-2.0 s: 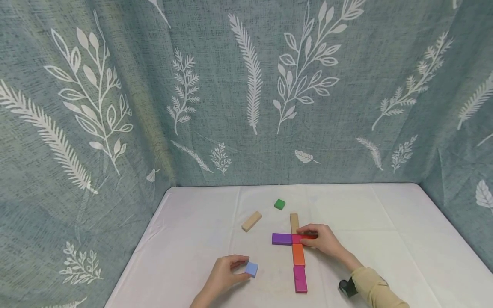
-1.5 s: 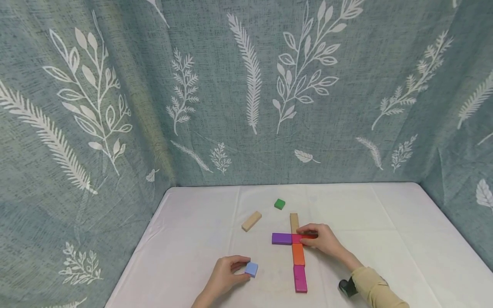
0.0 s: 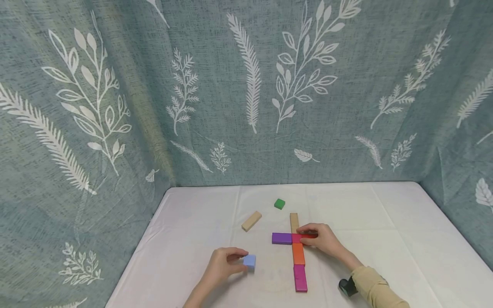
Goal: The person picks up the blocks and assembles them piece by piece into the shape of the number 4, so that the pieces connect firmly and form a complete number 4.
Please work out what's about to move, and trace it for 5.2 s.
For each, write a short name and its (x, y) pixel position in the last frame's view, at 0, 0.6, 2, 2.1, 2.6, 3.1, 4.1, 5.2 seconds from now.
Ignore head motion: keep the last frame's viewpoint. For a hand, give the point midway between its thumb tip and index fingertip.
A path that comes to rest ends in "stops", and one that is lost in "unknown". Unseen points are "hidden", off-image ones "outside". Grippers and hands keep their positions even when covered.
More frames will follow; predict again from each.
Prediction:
light blue square block: (250, 262) (249, 241) (261, 217) (262, 218) (264, 219) (265, 224) (266, 233) (266, 235)
left hand: (239, 257) (238, 238) (249, 215) (250, 215) (253, 216) (253, 220) (254, 229) (254, 232)

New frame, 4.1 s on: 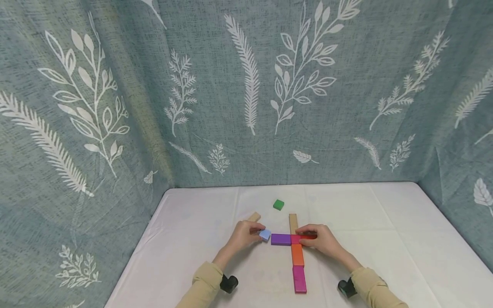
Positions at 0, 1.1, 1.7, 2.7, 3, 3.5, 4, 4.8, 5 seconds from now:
left hand: (253, 230) (254, 233) (254, 233) (256, 226) (257, 219) (253, 208) (244, 200) (235, 202) (237, 207)

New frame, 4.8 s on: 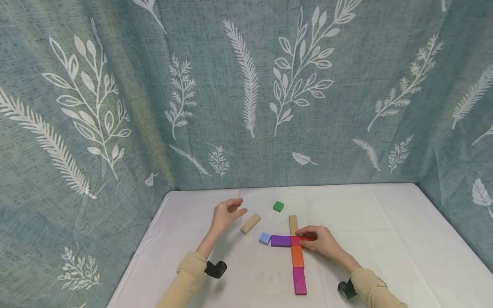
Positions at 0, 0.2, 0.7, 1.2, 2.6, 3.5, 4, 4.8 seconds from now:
long plain wooden block: (250, 224) (250, 224) (250, 224) (252, 222) (251, 222) (252, 214) (255, 203) (265, 194)
left hand: (235, 203) (237, 209) (239, 216) (239, 220) (239, 223) (238, 216) (241, 206) (251, 196)

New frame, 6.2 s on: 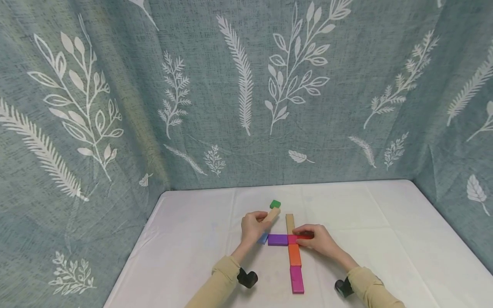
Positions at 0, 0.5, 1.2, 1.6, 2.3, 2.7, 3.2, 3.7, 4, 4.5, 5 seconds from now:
left hand: (259, 216) (259, 220) (258, 223) (259, 223) (259, 222) (258, 223) (257, 223) (255, 213) (254, 205) (253, 194) (255, 188)

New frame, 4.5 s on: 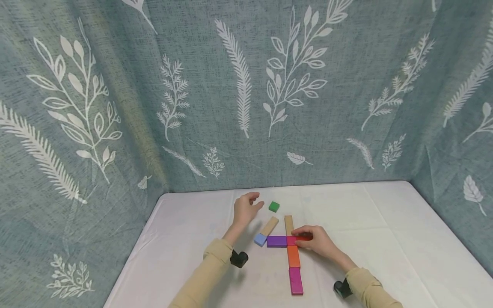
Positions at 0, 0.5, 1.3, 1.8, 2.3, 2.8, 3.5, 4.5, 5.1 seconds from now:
left hand: (251, 197) (254, 190) (259, 197) (262, 203) (263, 204) (263, 205) (260, 198) (265, 194) (267, 202)

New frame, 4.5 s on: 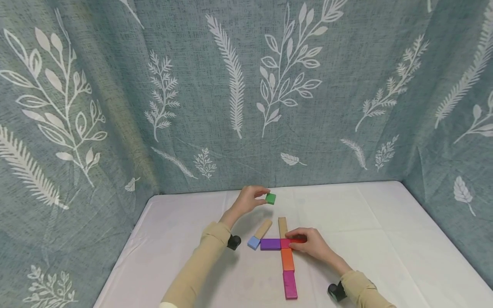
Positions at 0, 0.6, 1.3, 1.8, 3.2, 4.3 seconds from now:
green square block: (270, 198) (272, 207) (272, 216) stops
left hand: (259, 196) (260, 203) (261, 210) (261, 211) (261, 211) (255, 199)

